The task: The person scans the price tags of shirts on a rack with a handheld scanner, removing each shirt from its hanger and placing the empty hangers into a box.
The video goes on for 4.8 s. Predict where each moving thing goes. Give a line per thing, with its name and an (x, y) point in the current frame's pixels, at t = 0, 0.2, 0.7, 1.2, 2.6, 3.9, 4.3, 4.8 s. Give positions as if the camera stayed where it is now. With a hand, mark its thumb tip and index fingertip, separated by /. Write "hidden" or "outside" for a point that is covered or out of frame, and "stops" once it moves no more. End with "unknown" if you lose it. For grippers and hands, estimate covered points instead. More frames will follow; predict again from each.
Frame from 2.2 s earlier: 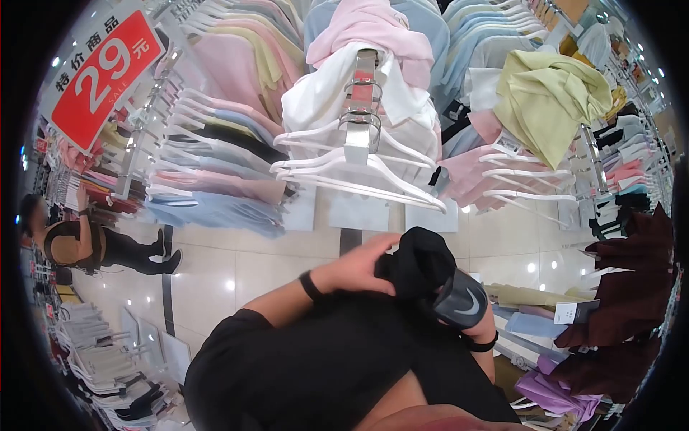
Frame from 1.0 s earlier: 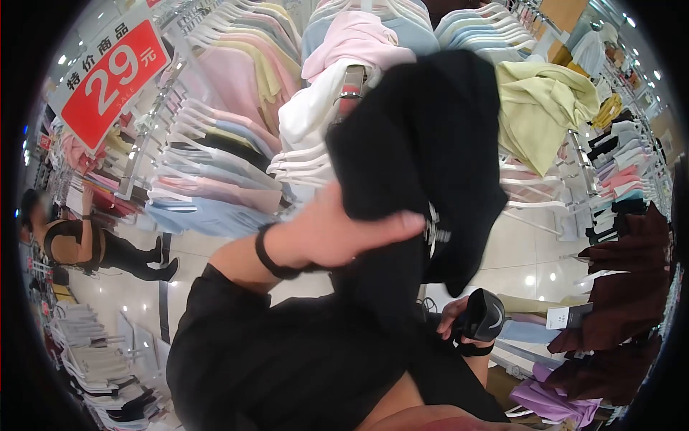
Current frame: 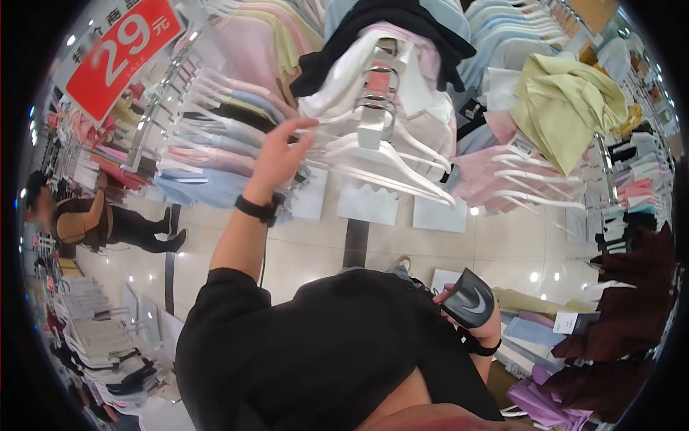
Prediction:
black handheld barcode scanner: (468, 300) (465, 274) (407, 261) hidden (353, 332) hidden (382, 285) (303, 296)
light blue printed T-shirt: (202, 189) (202, 189) (202, 189) (202, 189) (205, 194) (226, 224) (217, 237) (196, 246)
left hand: (311, 134)/(314, 123) (304, 167)/(303, 153) (294, 261)/(293, 260) (274, 302)/(274, 305) (221, 208)/(219, 200) (252, 287)/(251, 288) (246, 295)/(250, 295) (236, 269)/(251, 270)
right hand: (447, 319)/(449, 285) (441, 293)/(445, 272) (401, 280)/(406, 276) (425, 316)/(429, 320) (342, 334)/(346, 338) (389, 326)/(400, 329) (374, 299)/(382, 298) (305, 320)/(308, 305)

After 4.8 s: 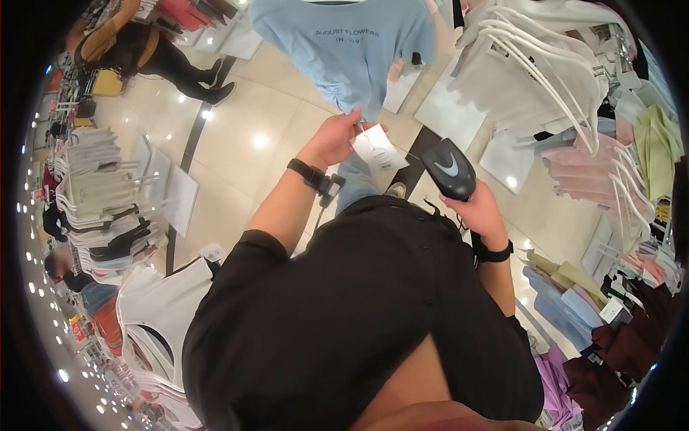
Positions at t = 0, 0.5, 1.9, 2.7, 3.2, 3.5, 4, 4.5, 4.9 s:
black handheld barcode scanner: (449, 169) (444, 204) (452, 202) (459, 151) (436, 99) (409, 87) (402, 66) (387, 66) (354, 69)
light blue printed T-shirt: (344, 48) (348, 48) (347, 49) (350, 22) (350, 22) (358, 18) (346, 29) (329, 46) (351, 73)
left hand: (356, 109)/(372, 118) (362, 100)/(377, 108) (360, 115)/(367, 118) (309, 63)/(284, 50) outside outside outside (305, 24)/(309, 34) (324, 4)/(332, 12)
right hand: (442, 199)/(446, 182) (444, 230)/(448, 208) (449, 226)/(455, 202) (446, 175)/(456, 159) (417, 117)/(431, 111) (391, 104)/(405, 99) (383, 85)/(395, 79) (372, 88)/(382, 72) (342, 85)/(350, 44)

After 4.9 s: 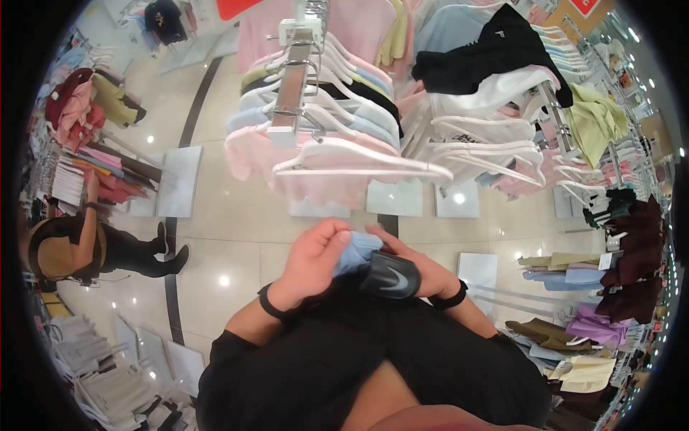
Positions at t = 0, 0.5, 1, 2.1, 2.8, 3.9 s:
black handheld barcode scanner: (391, 278) (441, 274) (461, 233) (463, 286) (484, 275) (460, 270)
light blue printed T-shirt: (355, 253) (389, 257) (389, 243) (411, 271) (309, 92) (292, 95)
left hand: (343, 234)/(351, 237) (367, 286)/(373, 240) (370, 286)/(378, 268) (398, 299)/(409, 256) (270, 165)/(271, 118) (232, 95)/(244, 82)
right hand: (390, 296)/(370, 252) (426, 307)/(409, 265) (436, 262)/(439, 229) (442, 316)/(433, 285) (466, 309)/(452, 283) (446, 306)/(428, 281)

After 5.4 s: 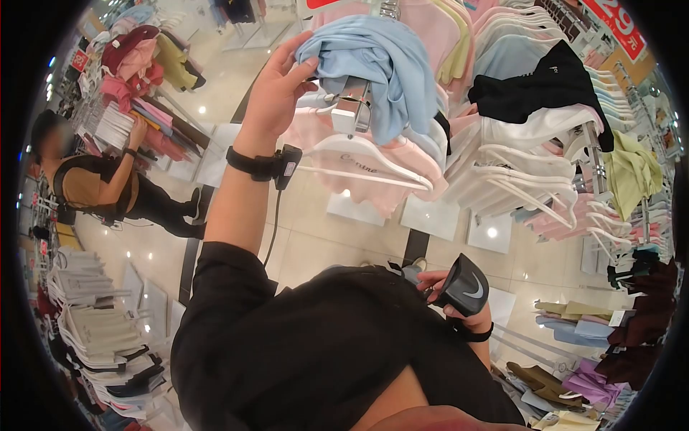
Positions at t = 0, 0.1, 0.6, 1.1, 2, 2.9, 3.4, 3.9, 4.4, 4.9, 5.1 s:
black handheld barcode scanner: (465, 286) (464, 286) (466, 293) (461, 294) (451, 291) (441, 290) (413, 284) (489, 293) (512, 351) (522, 357) (517, 354)
pink printed T-shirt: (364, 175) (364, 175) (364, 175) (364, 175) (354, 167) (314, 211) (378, 259) (432, 265) (486, 324) (496, 335) (500, 319)
left hand: (312, 59)/(311, 37) (316, 62)/(310, 40) (300, 80)/(296, 72) (313, 122)/(313, 115) (271, 131)/(281, 131) (330, 206)/(330, 212) (357, 252)/(361, 258) (401, 289)/(399, 262) (482, 339)/(485, 326) (504, 354)/(513, 341) (505, 338)/(509, 312)
right hand: (443, 313)/(435, 285) (442, 313)/(433, 286) (442, 319)/(437, 291) (438, 320)/(436, 279) (432, 316)/(430, 279) (426, 313)/(423, 278) (414, 303)/(416, 264) (475, 316)/(483, 274) (510, 367)/(509, 332) (517, 370)/(514, 332) (513, 370)/(506, 347)

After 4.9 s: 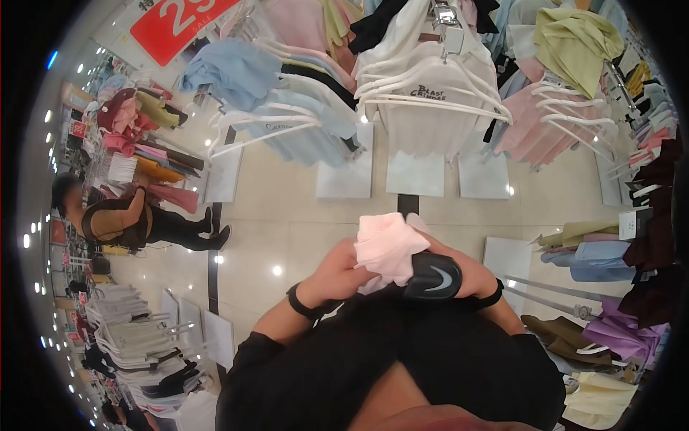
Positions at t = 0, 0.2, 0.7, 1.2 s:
black handheld barcode scanner: (433, 277) (426, 273) (460, 252) (494, 239)
pink printed T-shirt: (388, 248) (384, 227) (399, 237) (424, 238)
left hand: (378, 264)/(392, 248) (367, 240)/(373, 211) (377, 299)/(399, 263) (429, 260)/(435, 226)
right hand: (427, 295)/(408, 241) (427, 298)/(405, 263) (432, 291)/(422, 243) (465, 283)/(456, 243)

